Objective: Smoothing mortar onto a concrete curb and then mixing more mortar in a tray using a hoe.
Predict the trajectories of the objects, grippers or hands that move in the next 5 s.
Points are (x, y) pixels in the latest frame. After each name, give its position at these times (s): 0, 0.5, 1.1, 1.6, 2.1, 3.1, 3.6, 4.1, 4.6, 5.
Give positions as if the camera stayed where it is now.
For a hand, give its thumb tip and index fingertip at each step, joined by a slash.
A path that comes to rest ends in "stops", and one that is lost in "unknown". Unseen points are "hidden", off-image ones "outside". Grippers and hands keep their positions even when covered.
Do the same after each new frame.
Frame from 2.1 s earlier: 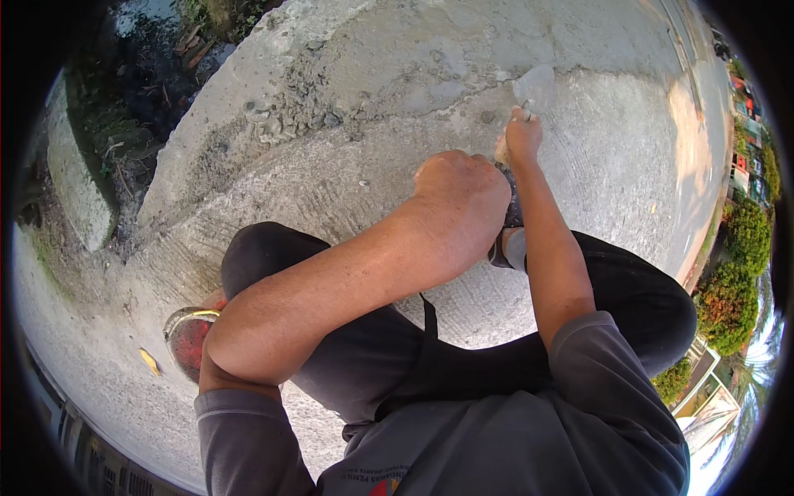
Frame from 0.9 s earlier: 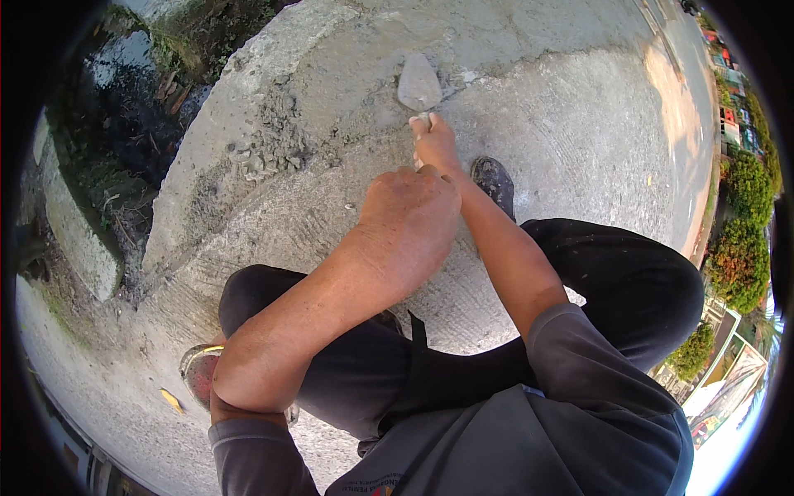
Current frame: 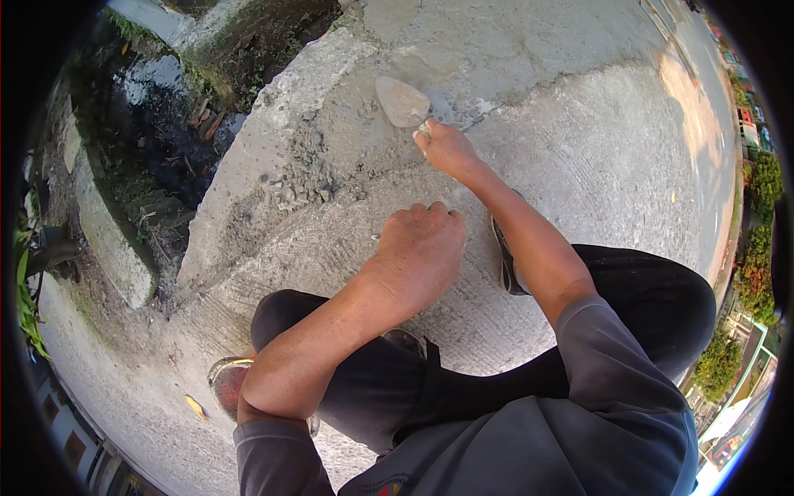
pointed masonry trowel: (406, 107) (422, 75) (499, 69) (407, 127) (487, 110) (469, 117) (378, 150) (347, 149) (383, 85) (378, 98)
left hand: (451, 246)/(438, 232) (448, 241)/(433, 227) (446, 239)/(430, 225) (453, 235)/(437, 221) (463, 236)/(448, 221) (455, 240)/(441, 225) (434, 228)/(431, 205) (453, 242)/(443, 215) (459, 255)/(453, 223) (453, 255)/(448, 218)
right hand: (420, 134)/(429, 129) (426, 100)/(436, 99) (488, 80)/(497, 88) (413, 147)/(421, 150) (494, 131)/(503, 133) (473, 143)/(481, 145) (399, 173)/(413, 170) (367, 167)/(377, 158) (393, 111)/(404, 107) (384, 123)/(395, 116)

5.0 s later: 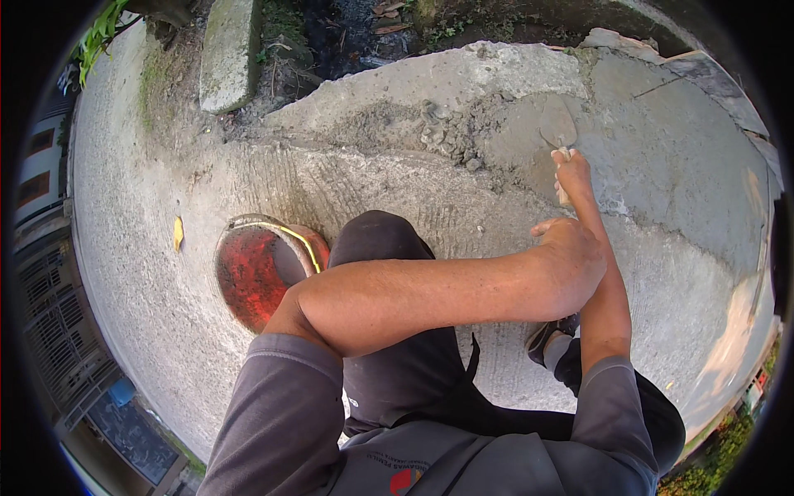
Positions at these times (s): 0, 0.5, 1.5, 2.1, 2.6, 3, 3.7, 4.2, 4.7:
pointed masonry trowel: (558, 129) (476, 63) (312, 131) (302, 77) (290, 121) (281, 130) (278, 112) (251, 137) (252, 136)
red bucket with yellow handle: (269, 270) (269, 270) (282, 276) (257, 280) (233, 291) stops
left hand: (556, 293)/(568, 264) (564, 273)/(578, 239) (236, 306)/(235, 311) (231, 320)/(233, 318) (231, 332)/(220, 332) (317, 212)/(297, 207) (322, 210)/(302, 205) stops
right hand: (549, 151)/(557, 152) (475, 84)/(486, 82) (334, 125)/(340, 118) (306, 88)/(319, 83) (309, 117)/(322, 107) (298, 128)/(307, 117) (293, 110)/(306, 105) (263, 135)/(276, 127) (264, 129)/(277, 120)

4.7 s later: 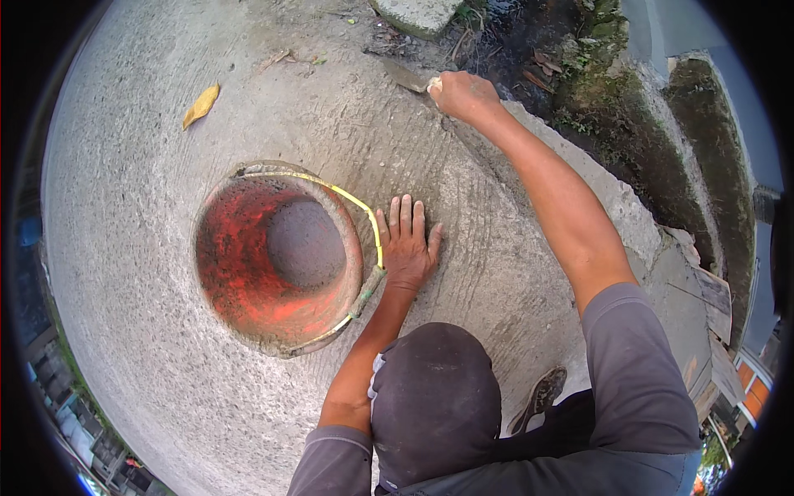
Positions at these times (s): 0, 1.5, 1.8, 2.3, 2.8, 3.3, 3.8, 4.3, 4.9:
pointed masonry trowel: (411, 79) (466, 107) (444, 86) (441, 72) (431, 72) (454, 79) (480, 92) (480, 103) (471, 144)
right hand: (437, 89)/(449, 91) (492, 129)/(501, 126) (467, 111)/(479, 113) (466, 97)/(478, 103) (460, 91)/(472, 100) (478, 103)/(492, 113) (505, 121)/(519, 145) (502, 134)/(516, 148) (492, 170)/(507, 179)

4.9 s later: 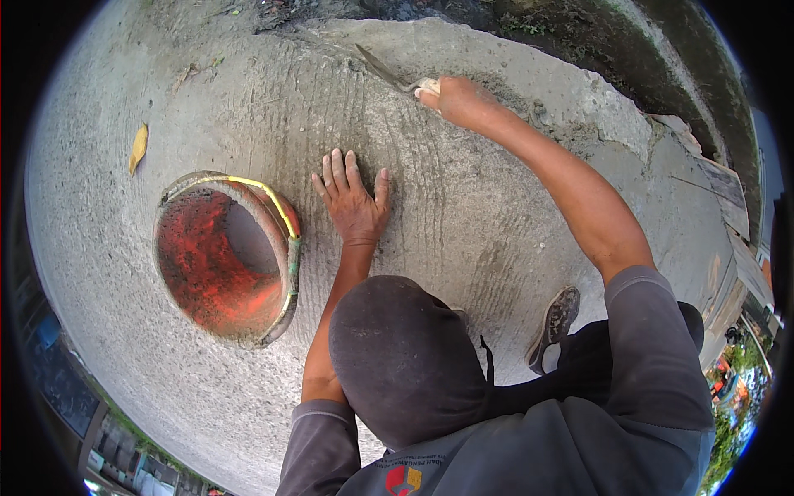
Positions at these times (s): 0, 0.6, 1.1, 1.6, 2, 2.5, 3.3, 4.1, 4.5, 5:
pointed masonry trowel: (391, 76) (511, 37) (495, 36) (504, 85) (624, 87) (519, 110) (606, 172) (688, 291) outside (550, 494)
red bucket with yellow handle: (228, 258) (228, 258) (228, 258) (228, 258) (228, 258) (228, 258) (212, 245) (193, 331) outside (628, 468)
right hand: (422, 94)/(446, 98) (517, 61)/(534, 59) (536, 67)/(552, 67) (545, 106)/(558, 100) (609, 105)/(620, 108) (557, 133)/(567, 127) (620, 203)/(623, 200) (679, 317)/(676, 309) outside outside

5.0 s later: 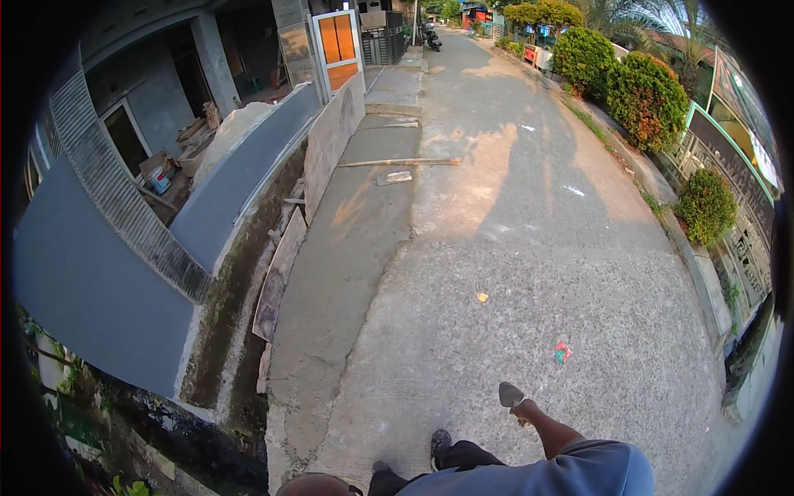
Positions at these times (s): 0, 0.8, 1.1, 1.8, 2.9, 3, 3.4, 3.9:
pointed masonry trowel: (511, 397) (580, 370) (575, 365) (600, 234) (511, 134) (506, 129) (533, 129) (529, 131)
red bucket with yellow handle: (318, 487) (390, 339) (424, 272) (472, 248) (530, 207) (530, 204) (478, 176) (446, 143)
left hand: (306, 467)/(309, 463) (374, 344)/(381, 341) (426, 261)/(430, 265) (470, 253)/(467, 259) (545, 211)/(544, 220) (545, 208)/(543, 217) (489, 177)/(488, 186) (453, 139)/(452, 143)
right hand: (510, 408)/(517, 414) (573, 382)/(573, 393) (566, 366)/(564, 377) (597, 241)/(600, 244) (516, 136)/(521, 137) (511, 132)/(516, 133) (535, 131)/(538, 132) (531, 133)/(535, 135)

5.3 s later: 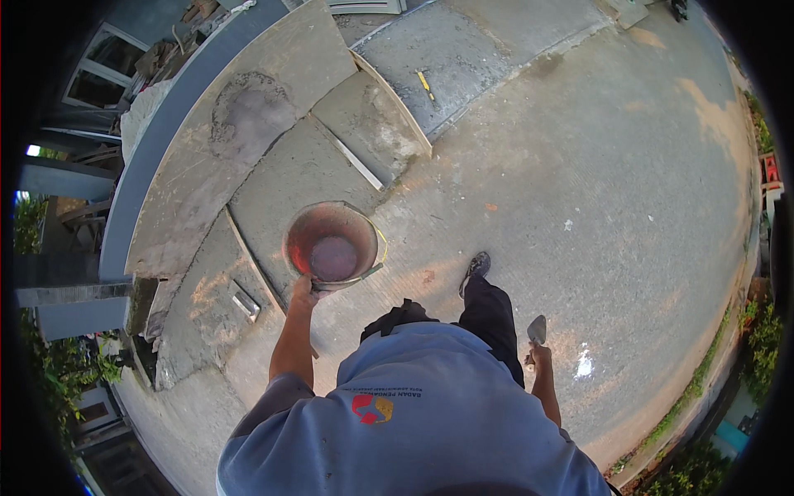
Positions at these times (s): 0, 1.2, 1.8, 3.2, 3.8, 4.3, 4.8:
pointed masonry trowel: (537, 332) (597, 118) (564, 46) outside outside outside hidden
red bucket with yellow handle: (333, 246) (420, 155) (481, 138) outside outside outside outside
left hand: (315, 273)/(320, 271) (429, 185)/(429, 187) (499, 152)/(495, 159) outside outside outside outside
right hand: (530, 341)/(529, 349) (590, 116)/(595, 121) (568, 50)/(573, 55) outside outside outside outside

